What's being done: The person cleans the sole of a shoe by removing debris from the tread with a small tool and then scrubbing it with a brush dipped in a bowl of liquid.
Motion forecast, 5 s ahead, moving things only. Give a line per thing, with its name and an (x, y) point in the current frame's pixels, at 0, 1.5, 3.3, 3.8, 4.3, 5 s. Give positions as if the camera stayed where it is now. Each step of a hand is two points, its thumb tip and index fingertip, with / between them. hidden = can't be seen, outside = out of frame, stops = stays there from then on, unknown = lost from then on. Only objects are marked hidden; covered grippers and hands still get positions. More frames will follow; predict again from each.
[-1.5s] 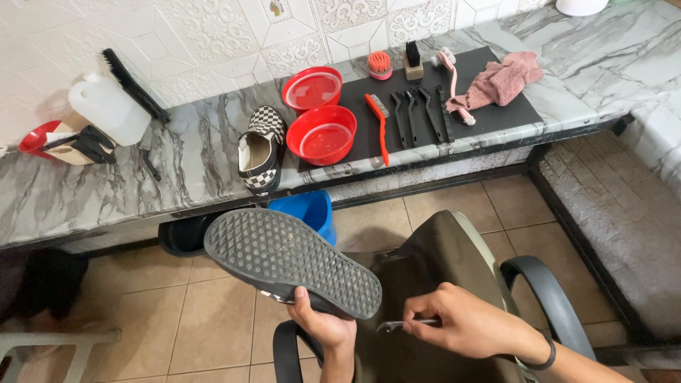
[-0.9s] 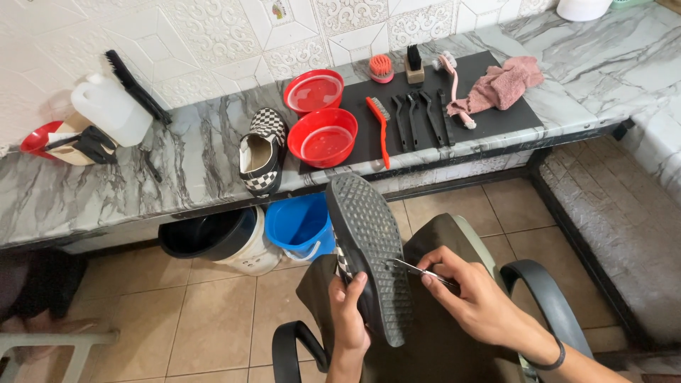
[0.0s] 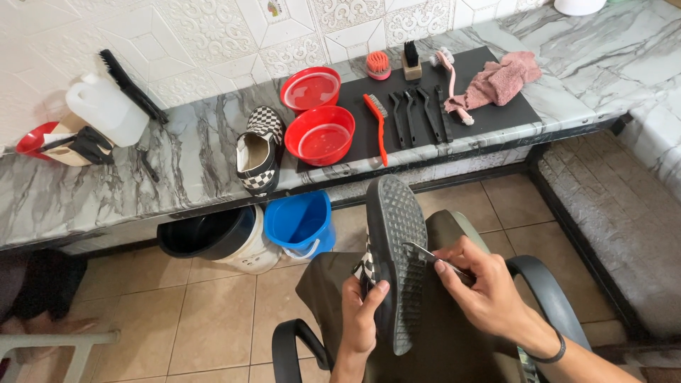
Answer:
black-and-white checkered slip-on shoe: (395, 264) (406, 270) hidden hidden (347, 265) (389, 267)
small metal pick tool: (438, 262) (486, 204) hidden hidden (549, 89) (549, 89)
long red-orange scrub brush: (380, 128) (380, 128) (333, 84) (331, 83) (343, 119) (455, 140)
left hand: (386, 282)/(367, 301) (403, 278)/(402, 283) unknown
right hand: (440, 264)/(451, 272) (475, 204)/(472, 213) (334, 90)/(338, 80) (343, 87)/(342, 79) (354, 123)/(349, 115) (459, 140)/(457, 148)

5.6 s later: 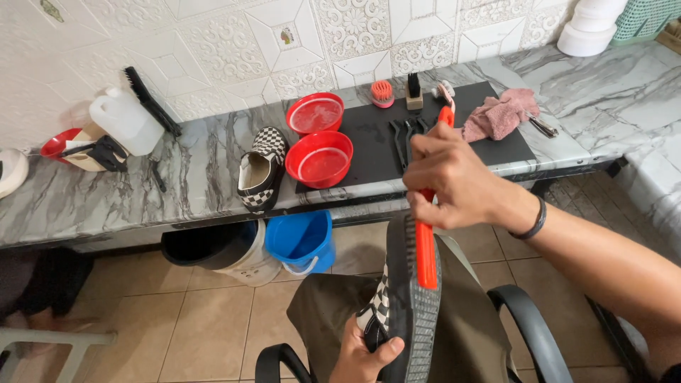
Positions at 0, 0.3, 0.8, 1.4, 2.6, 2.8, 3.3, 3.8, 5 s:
black-and-white checkered slip-on shoe: (408, 309) (408, 310) (406, 313) (407, 308) (403, 314) (403, 314) (406, 313) (400, 303) (389, 307)
long red-orange scrub brush: (428, 202) (426, 200) (427, 187) (417, 199) (403, 238) (414, 178) (424, 198) (454, 177) (430, 214)
left hand: (399, 340)/(391, 307) (395, 338)/(400, 308) (392, 336)/(396, 323) (389, 334)/(390, 313) (383, 315)/(385, 306) (387, 326)/(395, 316) (390, 338)/(392, 317) (388, 326)/(389, 322) (375, 334)/(350, 333)
right hand: (413, 192)/(443, 193) (411, 190)/(436, 193) (409, 185)/(437, 187) (403, 192)/(428, 194) (380, 234)/(403, 230) (398, 193)/(421, 196) (416, 180)/(436, 194) (443, 170)/(464, 187) (422, 192)/(441, 221)

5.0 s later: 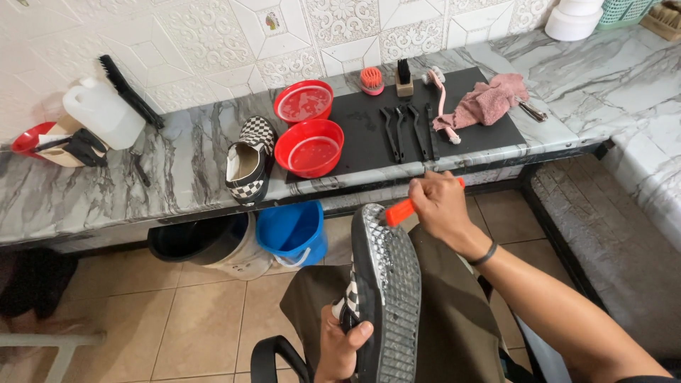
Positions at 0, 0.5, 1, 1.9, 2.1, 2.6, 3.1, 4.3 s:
long red-orange scrub brush: (422, 200) (424, 198) (432, 195) (435, 197) (427, 205) (416, 219) (424, 196) (398, 195)
left hand: (369, 321)/(345, 322) (374, 308)/(363, 321) (370, 309)/(358, 323) (365, 318)/(349, 313) (374, 316)/(364, 326) (371, 316)/(357, 326) (370, 308)/(358, 321) (364, 296)/(362, 303)
right hand: (414, 179)/(434, 207) (418, 181)/(438, 206) (424, 177)/(443, 203) (423, 182)/(443, 207) (414, 180)/(434, 212) (407, 187)/(428, 222) (407, 183)/(433, 197) (371, 197)/(401, 200)

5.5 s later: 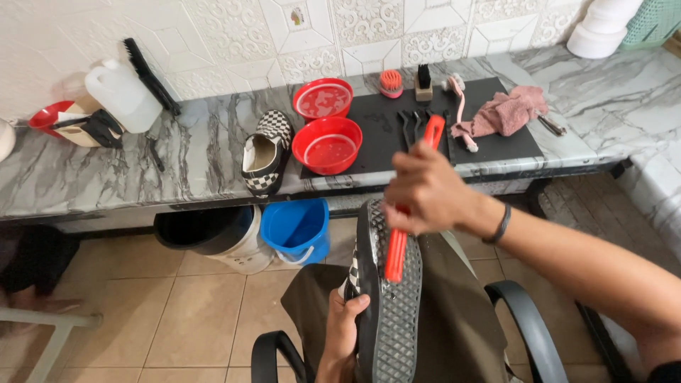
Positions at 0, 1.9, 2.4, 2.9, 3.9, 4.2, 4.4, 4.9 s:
black-and-white checkered slip-on shoe: (385, 297) (366, 278) hidden hidden (369, 286) (386, 292) (385, 295) (386, 299)
long red-orange scrub brush: (411, 201) (370, 89) (346, 101) (347, 135) (426, 184) (412, 196) (407, 169) (402, 214)
left hand: (366, 297)/(362, 295) (355, 308)/(348, 304) unknown
right hand: (382, 205)/(413, 205) (372, 97)/(365, 86) (354, 106)/(346, 99) (356, 133)/(344, 127) (424, 177)/(434, 185) (400, 195)/(424, 193) (394, 178)/(417, 177) (388, 210)/(410, 206)

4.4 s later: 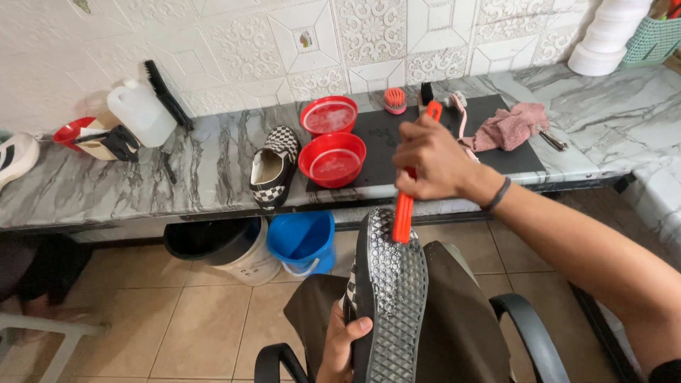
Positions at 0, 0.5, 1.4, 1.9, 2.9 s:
long red-orange scrub brush: (411, 177) (405, 220) (416, 223) (405, 204) (423, 221)
right hand: (398, 186)/(420, 185) (391, 217)/(413, 213) (399, 220)/(422, 218) (387, 214)/(410, 216) (408, 215)/(428, 220)

